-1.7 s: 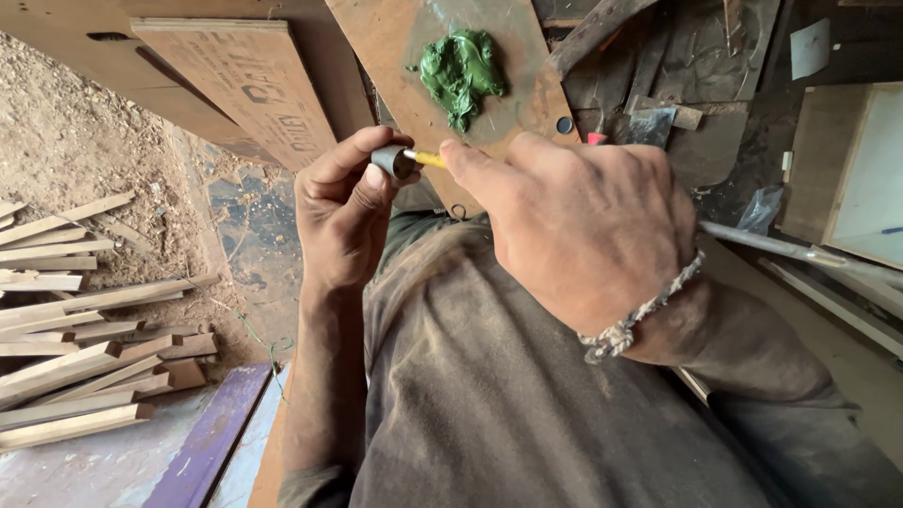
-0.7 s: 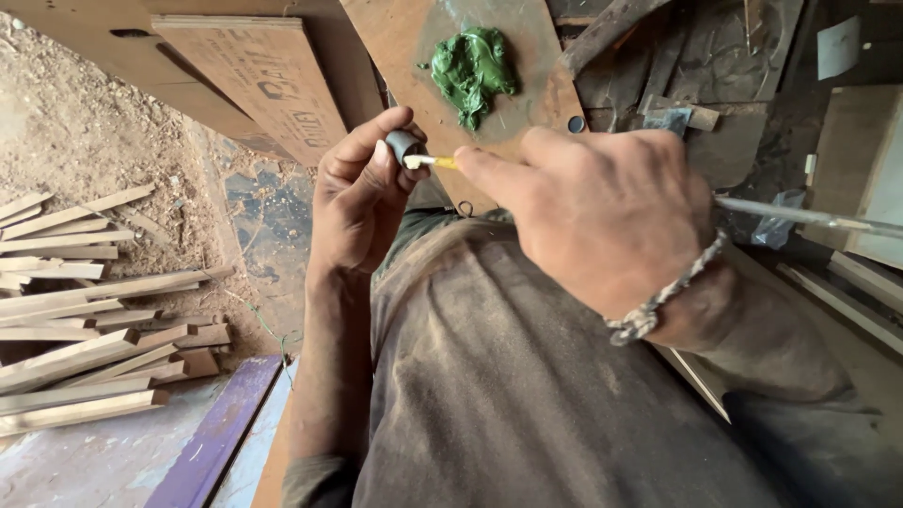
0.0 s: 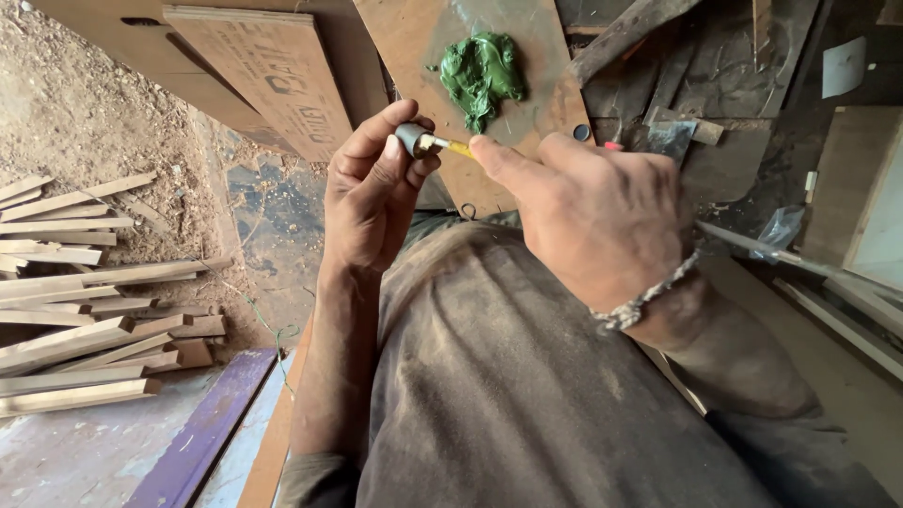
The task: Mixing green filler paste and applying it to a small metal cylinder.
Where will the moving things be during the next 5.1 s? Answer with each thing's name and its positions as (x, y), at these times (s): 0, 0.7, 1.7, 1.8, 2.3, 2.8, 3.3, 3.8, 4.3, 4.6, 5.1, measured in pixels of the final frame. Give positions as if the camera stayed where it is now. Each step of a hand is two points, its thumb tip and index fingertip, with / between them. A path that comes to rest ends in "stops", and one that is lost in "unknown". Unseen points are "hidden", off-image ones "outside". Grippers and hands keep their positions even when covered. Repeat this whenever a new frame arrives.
small grey metal cylinder: (413, 138) (412, 138) (416, 138) (411, 138) (389, 147) (383, 156) (382, 154) (389, 158) (382, 158) stops
yellow hacksaw blade: (463, 150) (465, 159) (505, 158) (519, 147) (546, 113) (538, 107) (516, 130) (512, 142) (519, 138) (522, 145) (532, 144)
left hand: (391, 144)/(403, 107) (388, 140)/(402, 105) (388, 135)/(408, 102) (385, 137)/(408, 105) (370, 150)/(384, 118) (359, 155)/(374, 126) (360, 156)/(375, 128) (367, 161)/(382, 133) (361, 162)/(376, 134) stops
right hand: (520, 174)/(489, 146) (487, 169)/(475, 149) (531, 175)/(504, 162) (542, 165)/(516, 151) (554, 124)/(543, 109) (544, 116)/(540, 100) (530, 141)/(522, 121) (520, 157)/(516, 142) (519, 153)/(523, 135) (520, 155)/(529, 145) (523, 156)/(541, 159)

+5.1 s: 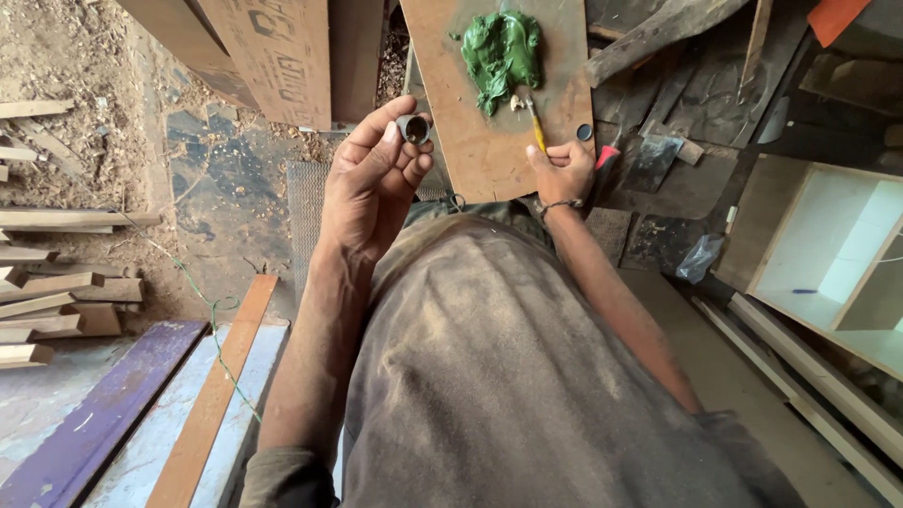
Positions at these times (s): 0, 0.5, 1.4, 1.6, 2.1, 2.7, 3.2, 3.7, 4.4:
small grey metal cylinder: (413, 128) (421, 138) (445, 141) (446, 141) (446, 140) (433, 133) (436, 134) stops
yellow hacksaw blade: (540, 138) (564, 138) (494, 164) (485, 160) (496, 172) (547, 161) (533, 150) (521, 141) (536, 159)
left hand: (389, 127)/(409, 101) (396, 133)/(416, 106) (427, 143)/(438, 112) (428, 142)/(441, 113) (425, 137)/(444, 112) (412, 130)/(433, 101) (418, 131)/(437, 105) stops
right hand: (530, 149)/(547, 154) (562, 152)/(558, 160) (530, 193)/(509, 158) (523, 192)/(500, 152) (518, 179)/(501, 156) (559, 180)/(549, 153) (542, 166)/(538, 148) (526, 155)/(528, 137) (542, 168)/(541, 150)

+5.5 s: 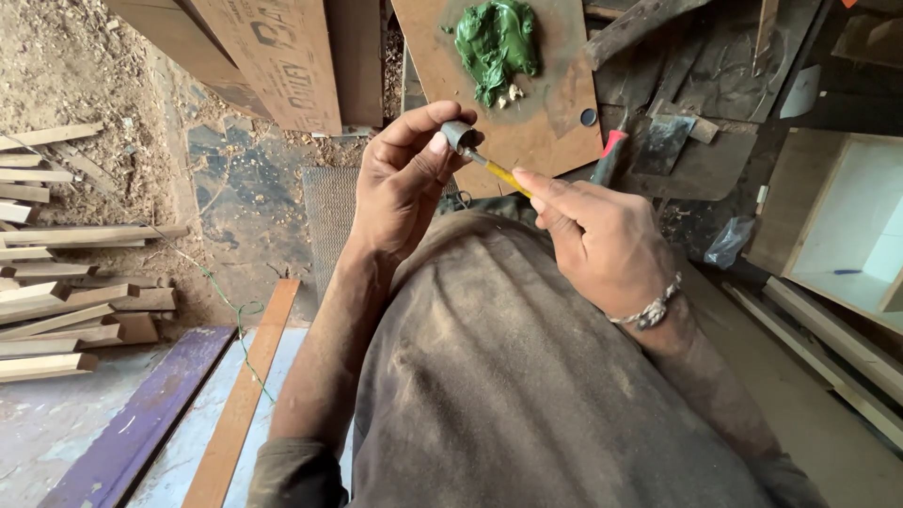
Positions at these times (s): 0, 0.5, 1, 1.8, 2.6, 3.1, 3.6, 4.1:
small grey metal cylinder: (459, 137) (435, 136) (428, 144) (425, 142) (456, 106) (446, 113) (444, 119) (515, 120)
yellow hacksaw blade: (508, 178) (549, 169) (541, 148) (537, 145) (593, 152) (610, 46) (584, 34) outside
left hand: (439, 139)/(452, 108) (422, 138)/(430, 105) (425, 139)/(436, 104) (424, 137)/(435, 102) (449, 105)/(467, 82) (449, 114)/(468, 95) (468, 96)/(494, 84) (559, 92)/(581, 83)
right hand: (551, 200)/(524, 164) (570, 190)/(552, 165) (549, 164)/(546, 144) (541, 153)/(547, 157) (607, 147)/(588, 159) (616, 97)/(607, 72) (589, 103)/(598, 106) (614, 126)/(639, 88)

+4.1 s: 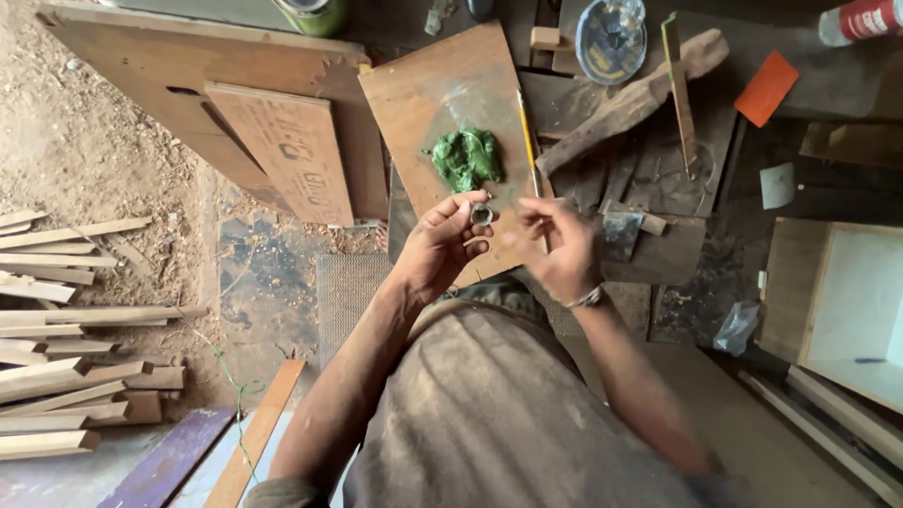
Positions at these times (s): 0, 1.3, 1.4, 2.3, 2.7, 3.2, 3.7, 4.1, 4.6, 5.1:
small grey metal cylinder: (481, 214) (643, 165) stops
plywood mixing board: (457, 145) (441, 147) (434, 155) (400, 174) (395, 182) (393, 203) (394, 206) (381, 207) (370, 209) (327, 216)
flat metal scraper: (619, 234) (604, 227) (610, 227) (509, 169) (507, 228) (514, 227) (478, 200) (492, 197) (432, 235) (411, 253)
left hand: (462, 204)/(481, 197) (384, 145)/(383, 151) (373, 159)/(371, 157) (330, 220)/(330, 222) (296, 197)/(294, 196) (289, 238)/(283, 229) (310, 205)/(314, 215) (306, 210)/(304, 225) (293, 215)/(273, 204) (356, 236)/(349, 260)
right hand: (510, 228)/(527, 200) (606, 239)/(629, 241) (612, 240)/(627, 245) (506, 167)/(513, 167) (502, 225)/(512, 222) (510, 230)/(525, 218) (467, 206)/(472, 197) (476, 199)/(476, 189) (419, 260)/(408, 252) (386, 272)/(403, 241)

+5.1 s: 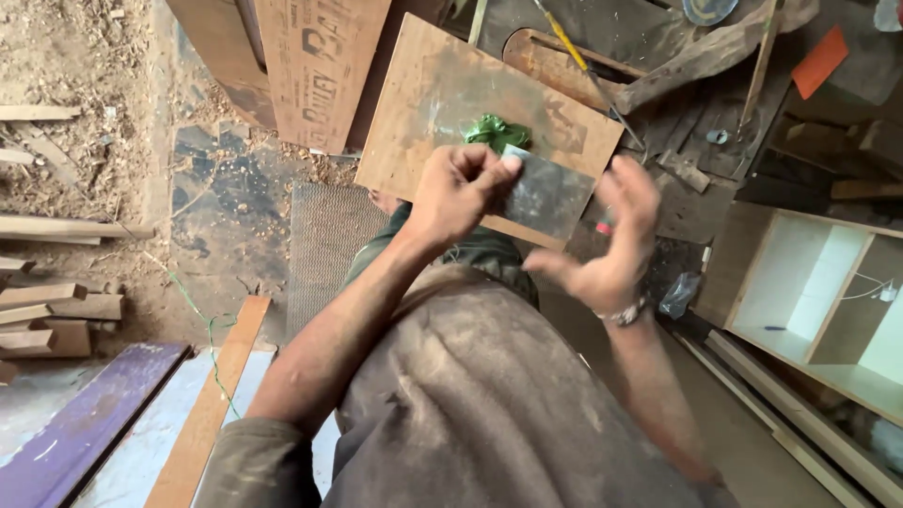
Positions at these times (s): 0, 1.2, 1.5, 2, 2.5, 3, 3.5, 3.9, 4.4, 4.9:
plywood mixing board: (483, 134) (476, 154) (481, 139) (470, 136) (479, 147) (487, 137) (480, 131) stops
flat metal scraper: (545, 195) (537, 175) (534, 159) (509, 171) (499, 172) (489, 174) (493, 162) (500, 162) (516, 167) (505, 129)
left hand: (517, 164)/(496, 192) (395, 131)/(385, 123) (397, 126)/(386, 117) (395, 120)/(386, 114) (400, 125)/(388, 119) (404, 120)/(390, 110) (406, 125)/(390, 116) stops
right hand: (559, 213)/(583, 179) (531, 169)/(533, 162) (528, 167)/(531, 162) (505, 163)/(519, 172) (497, 171)/(496, 153) (497, 190)/(480, 175) (500, 185)/(483, 170) (512, 171)/(493, 157) (509, 158)/(523, 149) (509, 146)/(515, 123)

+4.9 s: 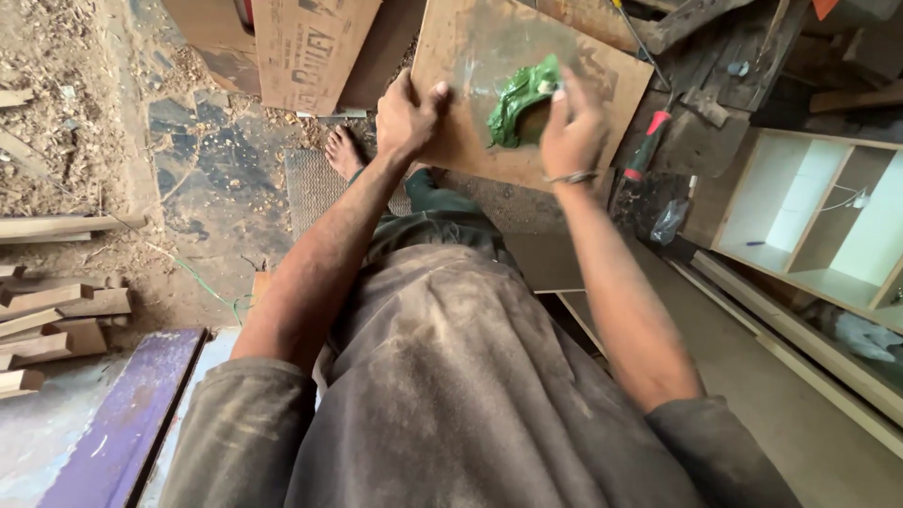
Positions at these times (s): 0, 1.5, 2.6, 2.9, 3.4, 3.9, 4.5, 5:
flat metal scraper: (555, 82) (520, 142) hidden hidden hidden hidden hidden hidden
right hand: (558, 101)/(566, 74) (511, 135)/(514, 122) (545, 126)/(528, 109) (546, 118)/(530, 95) (550, 134)/(534, 119) (521, 136)/(495, 132) (568, 87)/(555, 71) (513, 144)/(501, 125)

